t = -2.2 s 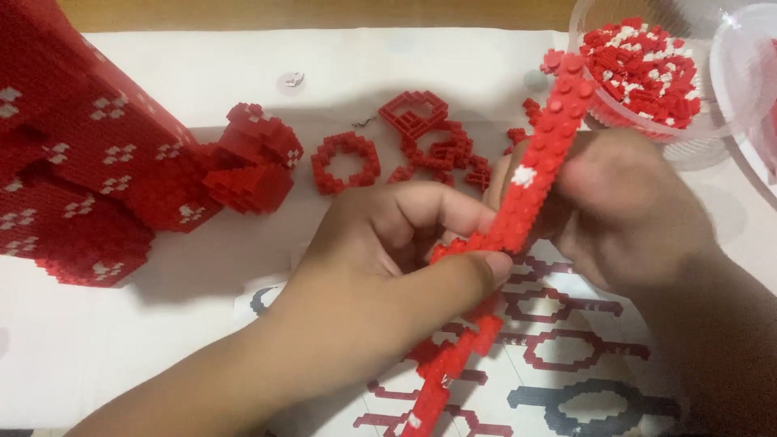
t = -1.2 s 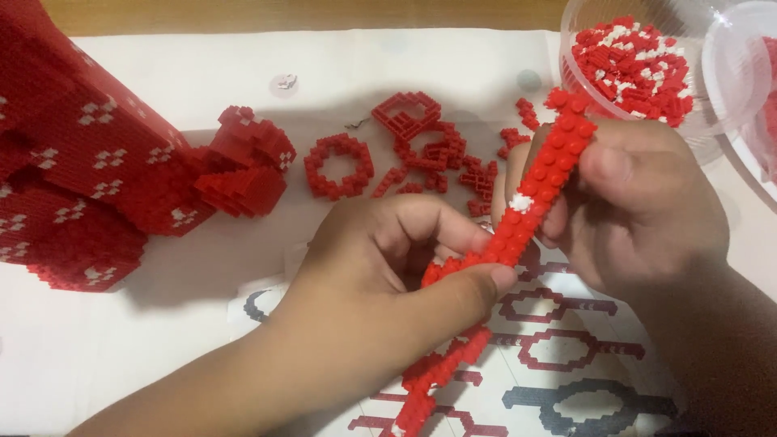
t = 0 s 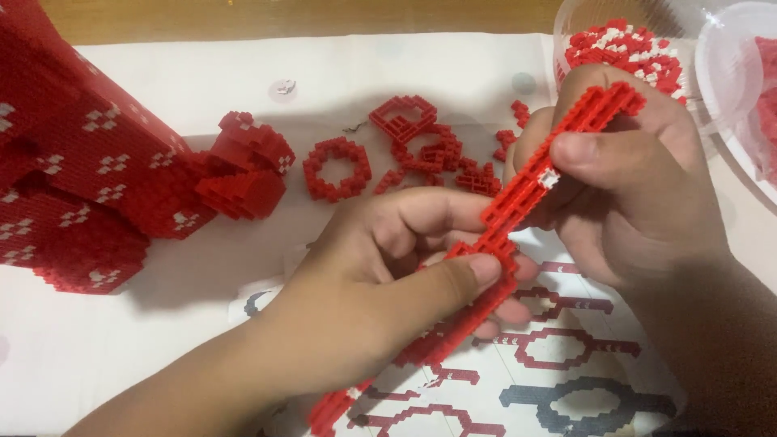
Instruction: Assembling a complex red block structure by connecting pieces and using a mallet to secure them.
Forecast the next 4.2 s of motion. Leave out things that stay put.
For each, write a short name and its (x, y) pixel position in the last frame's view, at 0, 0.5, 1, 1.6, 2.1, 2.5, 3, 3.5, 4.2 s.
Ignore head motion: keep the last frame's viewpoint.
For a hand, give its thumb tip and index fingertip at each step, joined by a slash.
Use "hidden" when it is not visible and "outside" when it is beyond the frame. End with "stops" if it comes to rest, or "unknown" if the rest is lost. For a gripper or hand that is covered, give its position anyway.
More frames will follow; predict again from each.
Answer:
long red block layer with central ring: (459, 297) (445, 310) (374, 327) (365, 338) (374, 336) (375, 332) stops
small wooden mallet: hidden hidden (627, 249) (664, 260) (575, 300) hidden hidden hidden hidden
left hand: (499, 261)/(531, 233) (499, 281)/(508, 301) (379, 310)/(401, 304) (376, 329)/(367, 317) (402, 318)/(372, 311) (399, 312)/(375, 302) (406, 311)/(376, 304) (406, 309)/(379, 300) (410, 315)/(378, 303)
right hand: (559, 144)/(581, 160) outside/(623, 109) (628, 250)/(683, 206) (698, 304)/(723, 287) (632, 358)/(596, 338) (697, 397)/(680, 343) (737, 418)/(700, 336) (718, 413)/(667, 346) (755, 420)/(703, 351)

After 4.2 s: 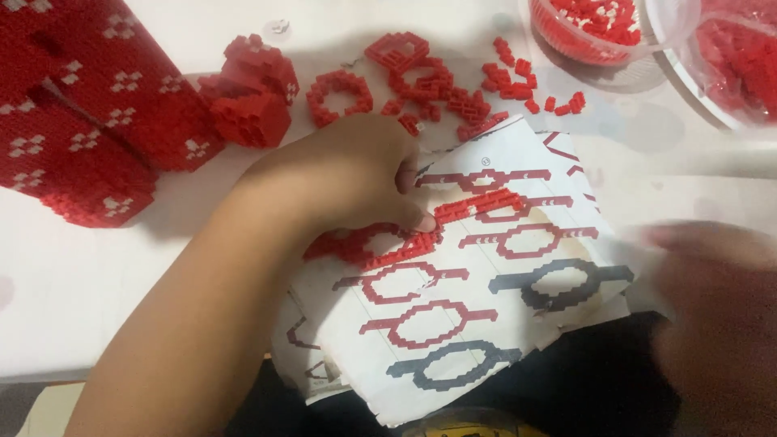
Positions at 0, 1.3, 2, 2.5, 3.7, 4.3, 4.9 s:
long red block layer with central ring: (391, 242) (389, 241) (389, 240) (389, 241) (396, 197) (402, 118) (388, 4)
small wooden mallet: hidden (575, 216) (516, 235) (530, 219) (596, 149) stops
left hand: (417, 226)/(389, 214) (413, 224)/(387, 209) (418, 222)/(390, 208) (416, 220)/(392, 209) (443, 229)/(394, 206) (423, 45)/(450, 124) outside
right hand: (692, 292)/(654, 245) (652, 246)/(598, 247) (558, 268)/(573, 299) (593, 277)/(559, 259) (596, 11)/(586, 38) outside (478, 160)/(477, 151)

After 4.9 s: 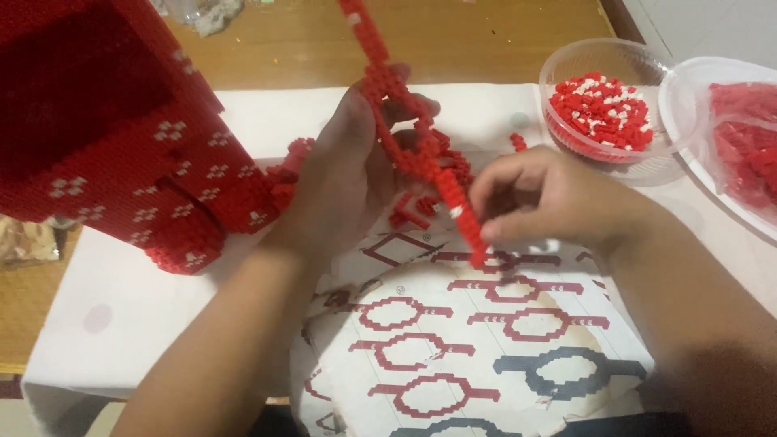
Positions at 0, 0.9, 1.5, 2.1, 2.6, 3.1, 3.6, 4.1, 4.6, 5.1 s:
long red block layer with central ring: (404, 125) (458, 110) (448, 105) (474, 112) (496, 90) (503, 81) (480, 77) (493, 73) (497, 95) (523, 89)
left hand: (358, 96)/(407, 79) (411, 133)/(411, 113) (400, 130)/(388, 111) (417, 138)/(419, 105) (363, 92)/(380, 81) (318, 74)/(354, 57) (367, 97)/(342, 48) (367, 93)/(353, 60) (379, 107)/(365, 85) (398, 101)/(377, 89)
right hand: (483, 243)/(483, 235) (609, 80)/(596, 65) (627, 80)/(604, 65) (607, 76)/(606, 67) (663, 55)/(655, 41) (740, 25)/(657, 30) (620, 68)/(625, 25) (632, 58)/(634, 23) (631, 72)/(627, 47) (684, 59)/(669, 36)

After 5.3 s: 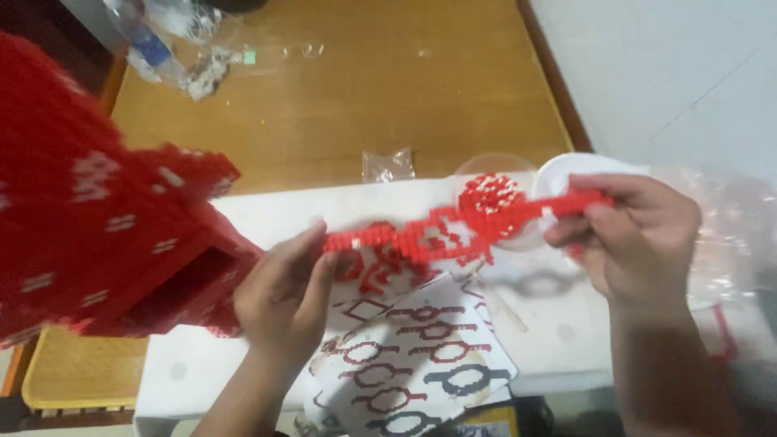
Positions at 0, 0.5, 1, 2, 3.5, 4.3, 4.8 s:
long red block layer with central ring: (449, 235) (446, 320) (444, 307) (405, 429) hidden hidden outside
left hand: (331, 254)/(318, 227) (222, 347)/(219, 327) (219, 326)/(206, 289) outside unknown
right hand: (586, 202)/(574, 181) (693, 256)/(657, 222) (683, 273)/(669, 221) (685, 375)/(693, 317) unknown

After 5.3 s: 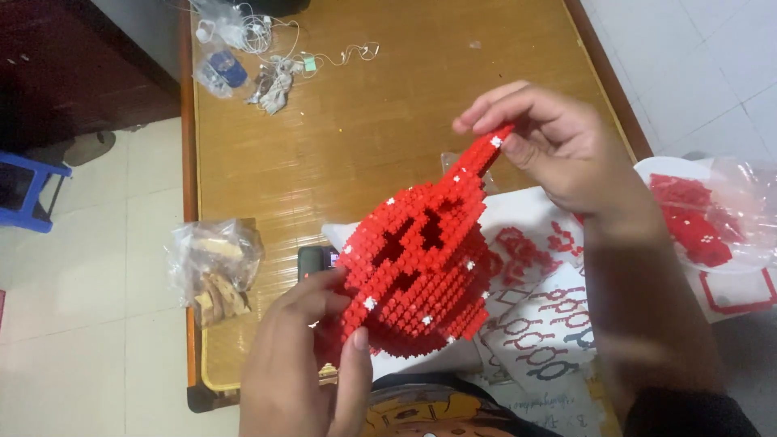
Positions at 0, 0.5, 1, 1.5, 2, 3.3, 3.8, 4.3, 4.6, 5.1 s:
long red block layer with central ring: (425, 233) (465, 269) (521, 302) (550, 318) (547, 307) (546, 294) (549, 294) (559, 304) (563, 320) (559, 321)
large red block figure with white pattern: (415, 277) (438, 301) (469, 321) (489, 322) (489, 316) (488, 328) stops
left hand: (359, 331)/(347, 306) (361, 322)/(356, 293) (416, 270)/(427, 252) (463, 253)/(470, 236) (459, 243)/(467, 226) (443, 252)/(449, 229) (441, 244)/(444, 221) (451, 245)/(461, 223) (464, 244)/(478, 226) (451, 232)/(474, 237)
right hand: (497, 137)/(477, 133) (587, 239)/(578, 207) (669, 356)/(671, 335) (690, 422)/(688, 392) (691, 406)/(687, 373) (682, 359)/(683, 314) (691, 362)/(686, 316) (681, 375)/(688, 337) (674, 404)/(677, 372) (691, 422)/(674, 379)

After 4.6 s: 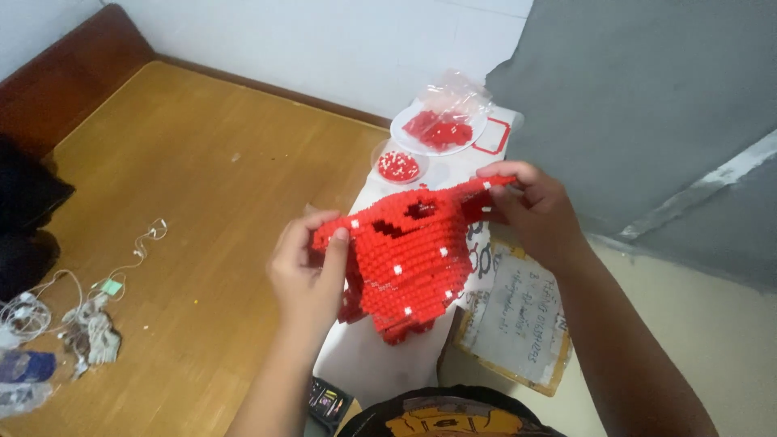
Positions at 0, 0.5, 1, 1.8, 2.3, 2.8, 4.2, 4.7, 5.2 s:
left hand: (340, 232)/(335, 216) (326, 233)/(341, 224) (334, 239)/(341, 229) (321, 204)/(338, 207) (318, 214)/(330, 205) (317, 209)/(330, 196) (325, 231)/(324, 205) (331, 225)/(341, 200) (344, 242)/(341, 199)
right hand: (481, 187)/(473, 178) (500, 189)/(479, 183) (505, 184)/(492, 177) (511, 197)/(498, 186) (501, 191)/(489, 181) (499, 193)/(488, 177) (506, 197)/(502, 177) (496, 200)/(487, 178) (490, 202)/(480, 183)

